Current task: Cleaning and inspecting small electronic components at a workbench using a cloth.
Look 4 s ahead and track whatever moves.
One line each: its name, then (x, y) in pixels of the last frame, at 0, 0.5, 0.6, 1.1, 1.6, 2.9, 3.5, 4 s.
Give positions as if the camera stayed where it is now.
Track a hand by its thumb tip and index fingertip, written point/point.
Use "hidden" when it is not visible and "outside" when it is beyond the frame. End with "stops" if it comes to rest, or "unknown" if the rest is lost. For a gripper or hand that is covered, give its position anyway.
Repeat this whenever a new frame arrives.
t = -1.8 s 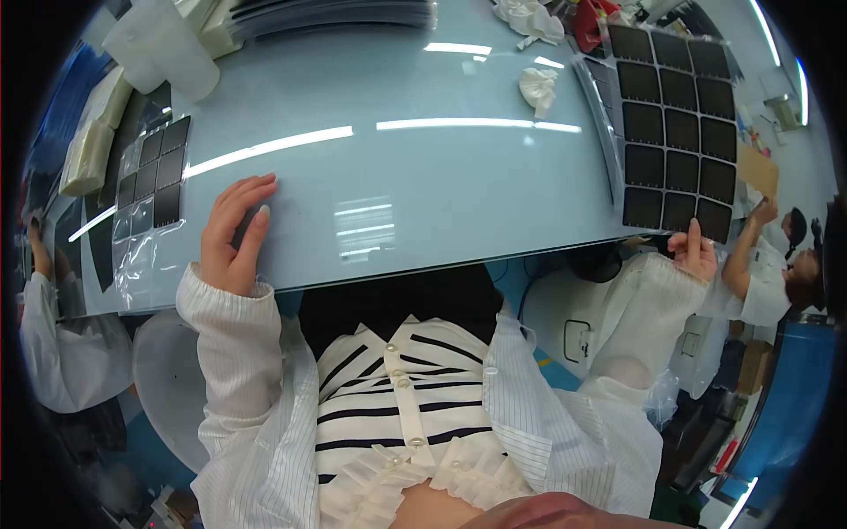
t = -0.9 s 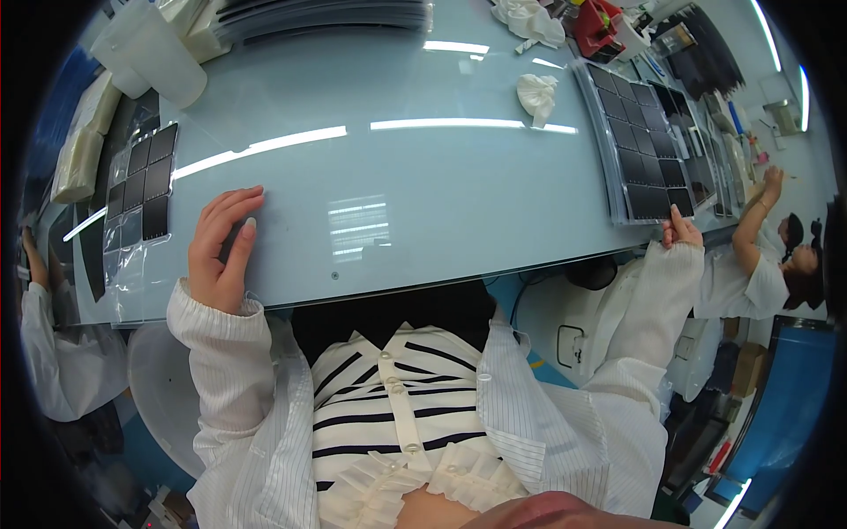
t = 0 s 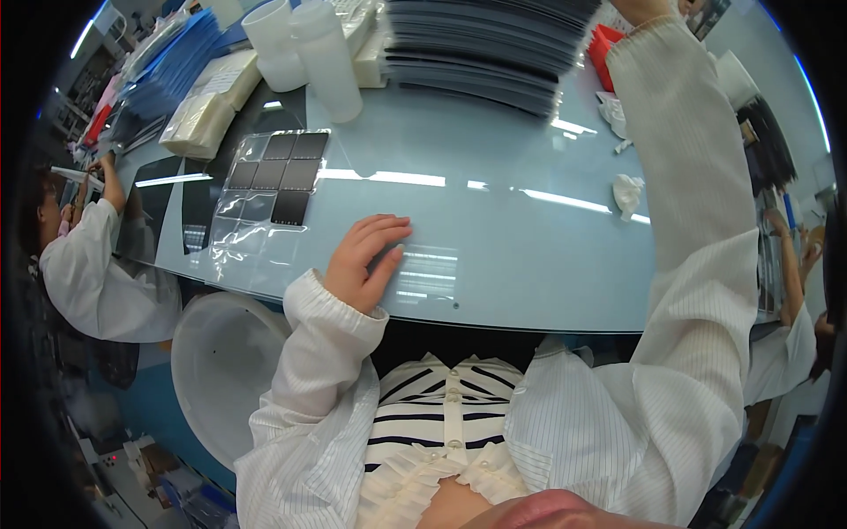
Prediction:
clear sheet of fifteen black panels: hidden hidden hidden (607, 138) (490, 269) (517, 324) (516, 328) (482, 329)
small black square panel: hidden hidden hidden hidden (458, 168) (541, 259) (537, 269) (508, 258)
right hand: outside outside outside (643, 214)/(634, 197) (495, 400)/(505, 341) (603, 298)/(607, 311) (605, 303)/(600, 306) (549, 318)/(534, 290)

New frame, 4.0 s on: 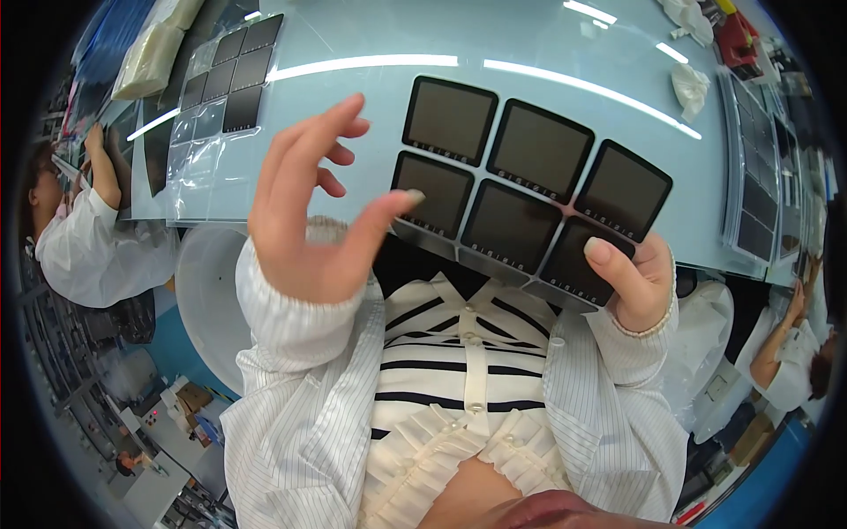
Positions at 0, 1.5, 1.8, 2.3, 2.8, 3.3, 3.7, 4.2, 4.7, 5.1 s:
clear sheet of fifteen black panels: (500, 251) (487, 225) (498, 224) (513, 219) (550, 218) (544, 196) (531, 208) (519, 208) (562, 179) (577, 141)
small black square panel: (540, 149) (229, 102) (265, 126) (351, 148) (357, 164) (342, 184) (316, 188) (302, 182) (340, 212) (345, 206)
left hand: (409, 198)/(374, 112) (170, 114)/(191, 58) (218, 114)/(233, 72) (384, 113)/(400, 96) (394, 133)/(409, 92) (392, 167)/(397, 140) (366, 170)/(367, 141) (341, 166)/(347, 135) (372, 247)/(385, 161) (392, 209)/(405, 182)
right hand: (598, 247)/(576, 200) (565, 214)/(643, 118) (587, 210)/(685, 121) (613, 200)/(696, 122) (710, 170)/(708, 149) (713, 153)/(711, 123) (718, 159)/(711, 117) (721, 160)/(709, 116) (764, 145)/(746, 96) (778, 139)/(758, 86)

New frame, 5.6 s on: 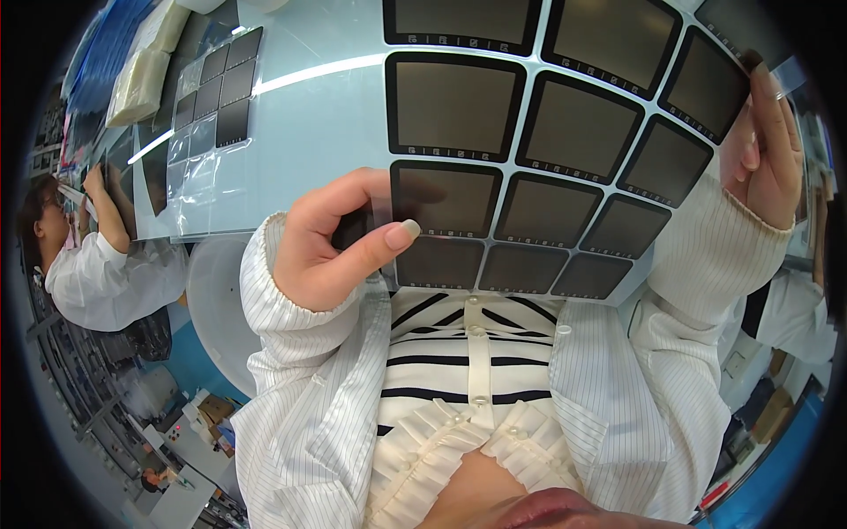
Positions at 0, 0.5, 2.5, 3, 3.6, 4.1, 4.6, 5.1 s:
clear sheet of fifteen black panels: (580, 128) (600, 130) (519, 64) (581, 66) (550, 23) (493, 50) (479, 62) (467, 81)
small black square panel: (353, 227) (366, 240) (283, 219) (321, 217) (345, 216) (327, 231) (329, 251) (296, 258)
left hand: (405, 231)/(425, 194) (417, 244)/(441, 206) (313, 193)/(323, 207) (366, 196)/(371, 207) (402, 202)/(402, 209) (366, 202)/(370, 241) (358, 224)/(361, 258) (285, 229)/(313, 243)

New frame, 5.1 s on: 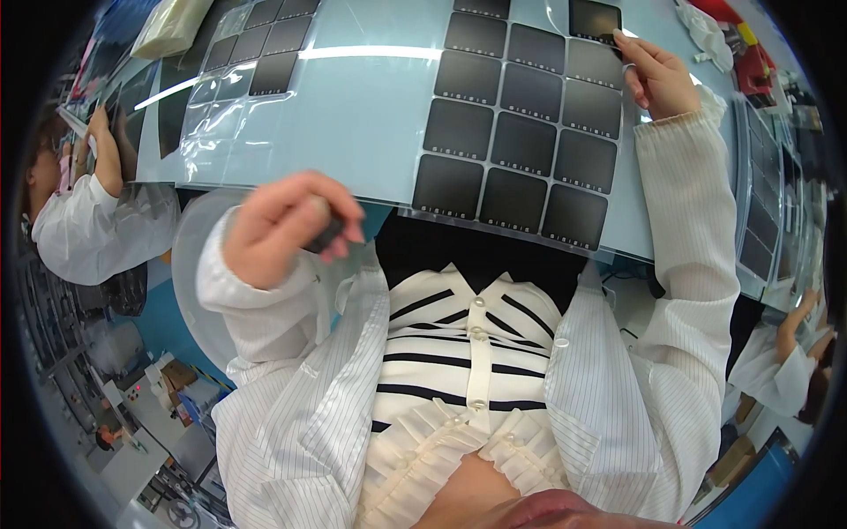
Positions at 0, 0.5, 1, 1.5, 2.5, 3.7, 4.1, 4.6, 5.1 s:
clear film with a few black panels: (241, 74) (241, 74) (241, 74) (241, 74) (310, 171) (269, 98) (249, 32) (233, 48) (233, 48)
small black square panel: (323, 231) (221, 218) hidden hidden hidden hidden hidden hidden hidden
small black square panel: (220, 53) (220, 53) (220, 53) (220, 53) (425, 44) (690, 18) (581, 30) (562, 19) (552, 5)
left hand: (319, 197)/(343, 218) (190, 227)/(205, 214) (159, 208)/(179, 178) (190, 96)/(176, 103) (174, 223)/(284, 91) unknown
right hand: (623, 33)/(609, 34) (631, 38)/(615, 38) (636, 43)/(622, 41) (633, 48)/(650, 38) (514, 41)/outside (722, 16)/outside (578, 55)/(582, 10) (572, 42)/(573, 18) (569, 33)/(565, 3)

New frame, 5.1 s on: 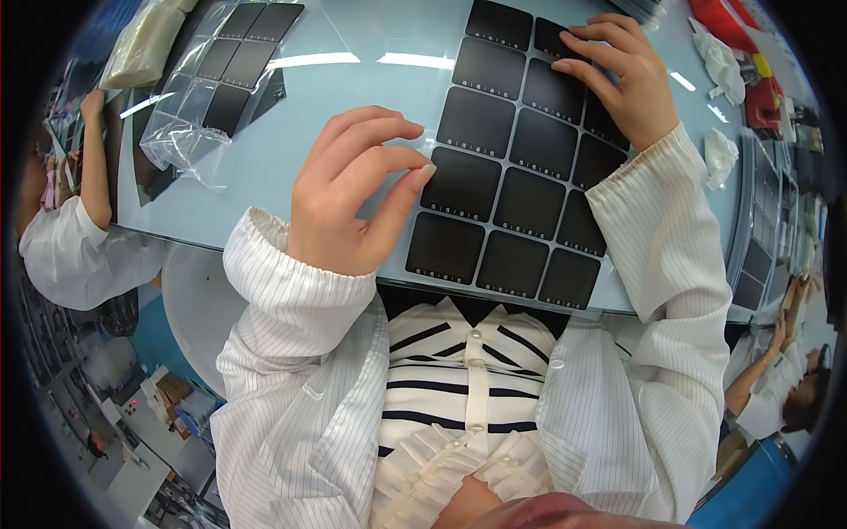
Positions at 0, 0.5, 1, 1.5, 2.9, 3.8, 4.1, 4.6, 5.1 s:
crumpled white cloth: (720, 156) (715, 153) (711, 150) (628, 75) (534, 216) (548, 181) (585, 155) (483, 290) (580, 134)
left hand: (415, 168)/(413, 164) (403, 162)/(419, 137) (397, 152)/(435, 111) (394, 157)/(432, 113) (385, 165)/(424, 119) unknown
right hand: (571, 65)/(568, 32) (649, 64)/(650, 25) (708, 138)/(721, 127) (635, 73)/(635, 54) (582, 219)/(555, 209) (575, 183)/(575, 153) (588, 171)/(595, 145) (517, 290)/(514, 272) (576, 152)/(575, 124)

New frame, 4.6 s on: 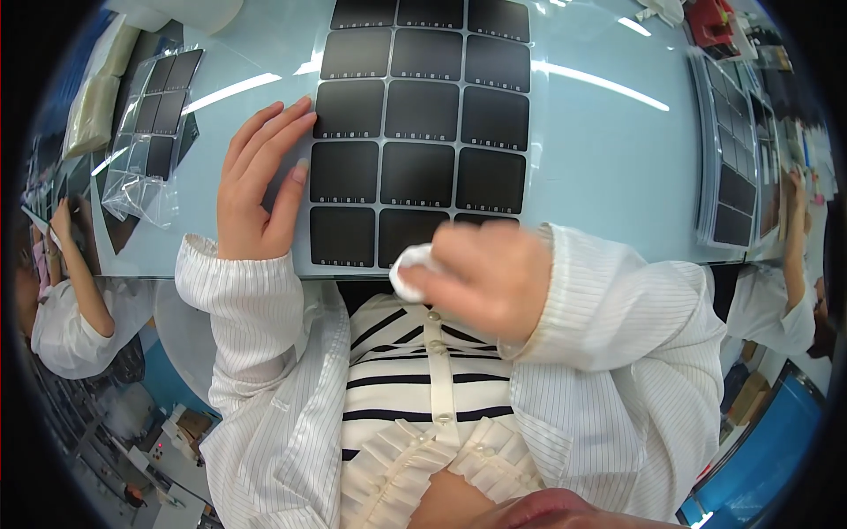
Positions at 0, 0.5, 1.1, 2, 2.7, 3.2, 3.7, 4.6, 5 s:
crumpled white cloth: (416, 272) (437, 108) (313, 194) (317, 120) (316, 63) (323, 99) (486, 150) (642, 122) (642, 122)
left hand: (289, 170)/(310, 121) (284, 160)/(297, 111) (248, 127)/(240, 72) (241, 126)/(250, 82) (257, 143)/(267, 99) (274, 150)/(287, 107) (275, 148)/(280, 104) (247, 142)/(271, 117) (301, 106)/(296, 83)
right hand: (441, 267)/(429, 249) (474, 109)/(463, 81) (354, 159)/(335, 138) (369, 121)/(352, 87) (380, 72)/(361, 47) (364, 81)/(350, 54) (487, 151)/(479, 119) (634, 110)/(656, 85) (540, 168)/(530, 143)

